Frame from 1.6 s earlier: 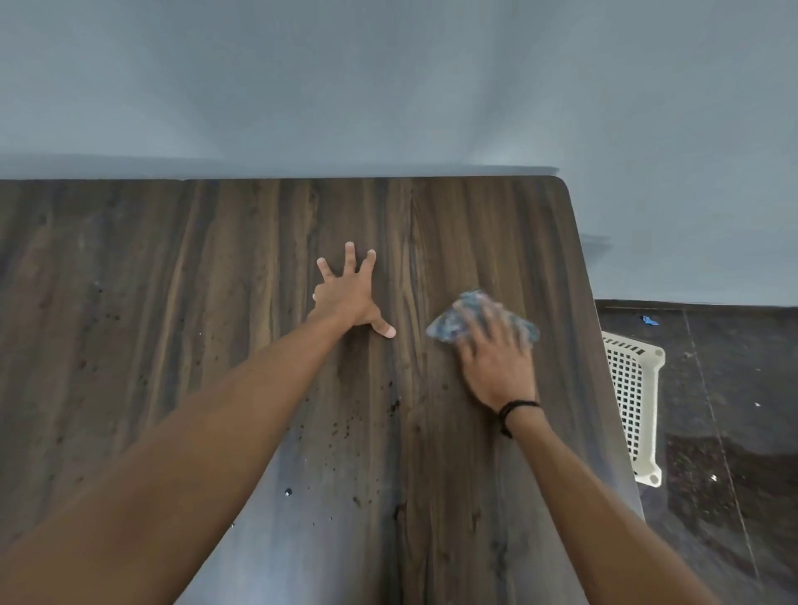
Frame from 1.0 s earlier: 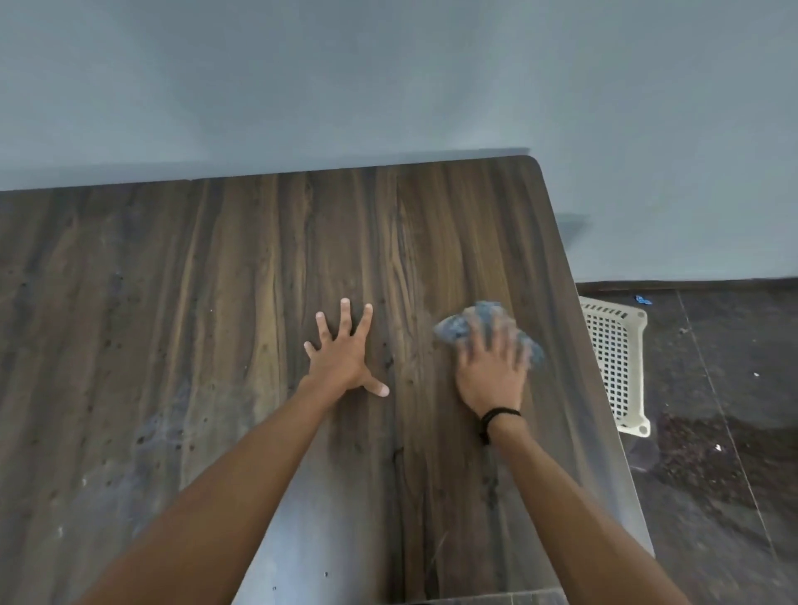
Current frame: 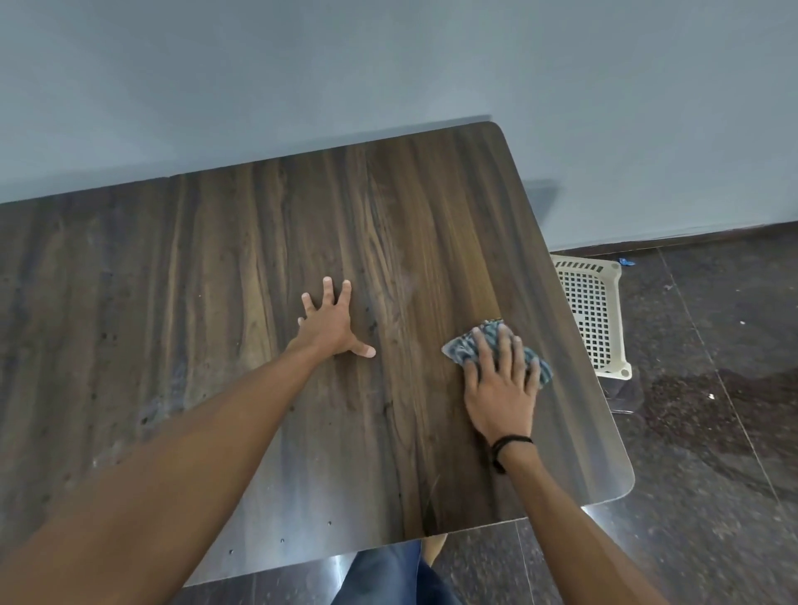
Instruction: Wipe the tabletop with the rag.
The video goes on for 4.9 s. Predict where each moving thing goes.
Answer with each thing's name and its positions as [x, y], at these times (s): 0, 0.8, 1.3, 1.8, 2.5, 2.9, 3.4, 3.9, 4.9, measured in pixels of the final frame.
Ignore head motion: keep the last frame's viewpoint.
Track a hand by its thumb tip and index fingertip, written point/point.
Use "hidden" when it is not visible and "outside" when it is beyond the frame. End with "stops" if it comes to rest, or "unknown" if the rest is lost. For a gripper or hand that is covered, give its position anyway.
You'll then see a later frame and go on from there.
blue striped rag: [496, 351] [490, 408] [512, 447] [484, 449] [431, 452] [451, 432] [420, 426] [409, 368] [429, 242]
left hand: [374, 357]/[342, 282] [372, 417]/[342, 329] [359, 432]/[337, 338] [359, 432]/[338, 337] [359, 432]/[338, 337] [359, 430]/[339, 336] [339, 389]/[327, 300] [339, 390]/[327, 298] [340, 322]/[319, 244]
right hand: [474, 363]/[481, 332] [471, 427]/[475, 391] [494, 464]/[501, 426] [464, 469]/[466, 428] [417, 478]/[405, 440] [436, 455]/[426, 417] [411, 452]/[390, 422] [393, 391]/[388, 358] [409, 254]/[413, 232]

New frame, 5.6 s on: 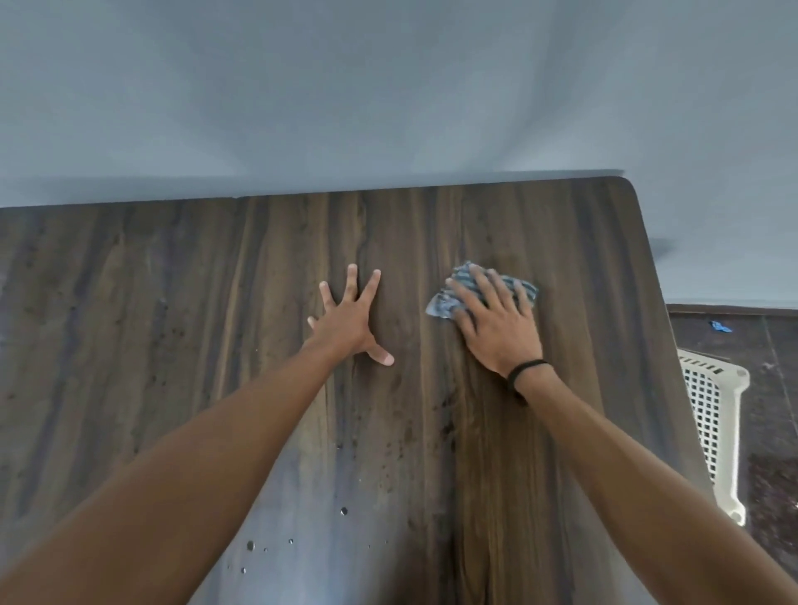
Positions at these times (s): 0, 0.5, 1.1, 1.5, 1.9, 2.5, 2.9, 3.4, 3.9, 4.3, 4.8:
blue striped rag: [480, 291] [470, 233] [466, 205] [445, 208] [485, 208] [488, 250] [445, 214] [455, 233] [476, 273] [453, 309] [442, 264]
right hand: [461, 308]/[456, 279] [452, 243]/[450, 218] [444, 215]/[444, 191] [424, 222]/[426, 197] [464, 218]/[465, 193] [464, 262]/[471, 237] [426, 221]/[427, 197] [431, 244]/[434, 221] [452, 284]/[455, 256] [436, 320]/[437, 289] [425, 273]/[424, 247]

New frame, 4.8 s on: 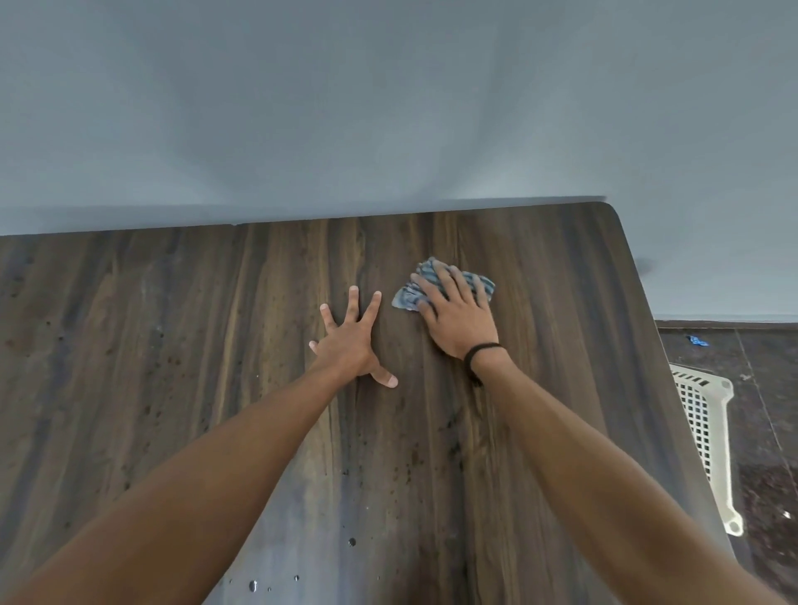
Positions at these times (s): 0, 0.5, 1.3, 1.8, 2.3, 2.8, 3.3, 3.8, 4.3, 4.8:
blue striped rag: [443, 286] [474, 344] [485, 390] [480, 425] [474, 486] [469, 541] [472, 574] outside outside outside
left hand: [394, 388]/[377, 294] [380, 414]/[364, 316] [373, 421]/[362, 318] [373, 421]/[362, 318] [366, 547]/[354, 417] outside/[357, 471] stops
right hand: [427, 295]/[424, 270] [454, 358]/[450, 328] [462, 404]/[462, 371] [456, 440]/[457, 403] [450, 509]/[446, 465] [446, 568]/[439, 519] [449, 602]/[447, 549] outside/[493, 590] outside outside

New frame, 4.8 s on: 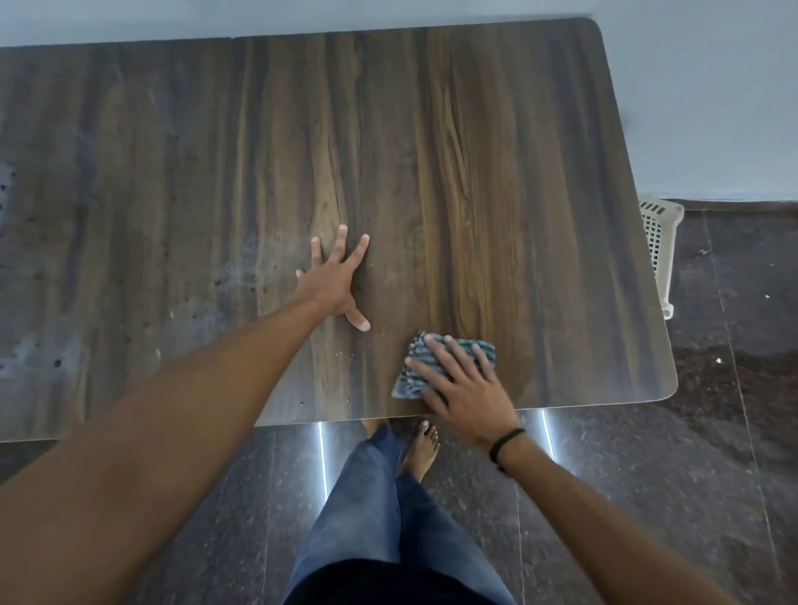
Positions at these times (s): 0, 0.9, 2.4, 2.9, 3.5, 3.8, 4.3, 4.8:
blue striped rag: [443, 363] [434, 342] [435, 226] [408, 206] [408, 166] [407, 132] [402, 97] [418, 55]
left hand: [365, 335]/[365, 239] [362, 315]/[362, 227] [346, 281]/[342, 193] [324, 215]/[323, 131] [342, 191]/[334, 109] stops
right hand: [426, 386]/[416, 353] [418, 361]/[409, 330] [416, 244]/[412, 214] [391, 224]/[389, 194] [389, 185]/[387, 156] [390, 149]/[390, 122] [383, 112]/[385, 88] [394, 63]/[402, 43]

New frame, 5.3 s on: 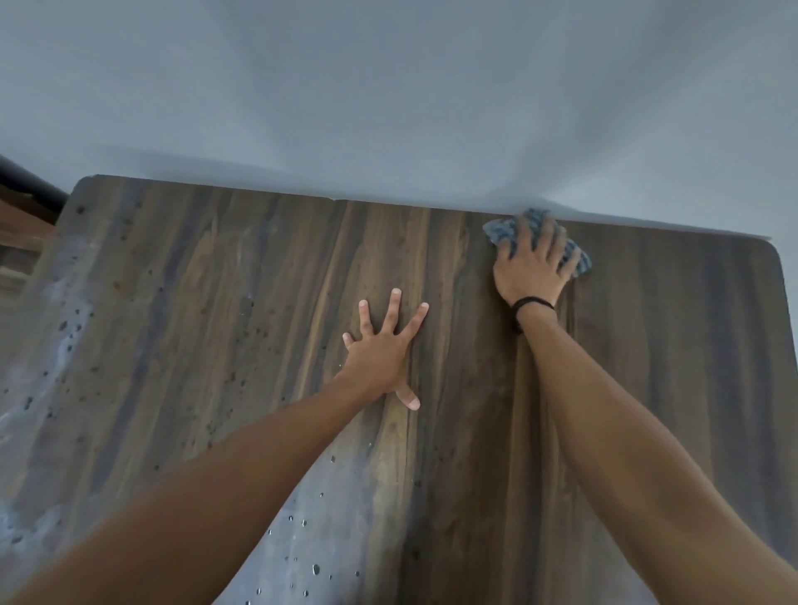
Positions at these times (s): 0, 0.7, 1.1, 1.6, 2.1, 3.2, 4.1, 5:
blue striped rag: [536, 242] [523, 237] [497, 256] [488, 236] [510, 273] [501, 347] [469, 446] [464, 519]
left hand: [414, 409]/[422, 306] [414, 409]/[421, 304] [414, 410]/[422, 305] [415, 409]/[423, 303] [415, 411]/[423, 303] [377, 437]/[381, 327] [377, 438]/[378, 332] [348, 555]/[358, 426]
right hand: [507, 244]/[521, 222] [495, 241]/[505, 216] [474, 266]/[481, 239] [463, 242]/[470, 216] [486, 279]/[494, 253] [470, 353]/[485, 324] [440, 459]/[452, 419] [438, 535]/[438, 490]

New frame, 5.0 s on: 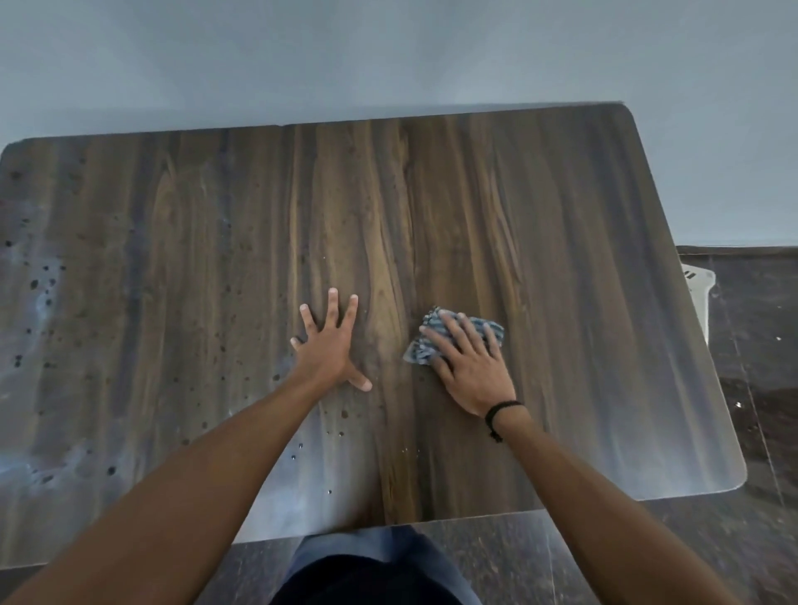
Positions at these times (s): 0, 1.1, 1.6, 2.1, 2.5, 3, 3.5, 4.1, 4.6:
blue striped rag: [453, 337] [474, 422] [498, 466] [498, 461] [445, 473] [454, 413] [443, 379] [442, 307] [413, 274]
left hand: [369, 393]/[352, 296] [395, 482]/[383, 377] [393, 487]/[384, 378] [394, 489]/[384, 379] [357, 454]/[330, 353] [348, 453]/[324, 355] [346, 426]/[319, 332] [340, 399]/[320, 310] [350, 371]/[316, 294]
right hand: [436, 354]/[428, 324] [454, 441]/[452, 404] [475, 485]/[476, 445] [474, 477]/[479, 438] [428, 498]/[416, 460] [428, 431]/[432, 396] [426, 397]/[419, 364] [422, 321]/[422, 294] [397, 289]/[391, 265]

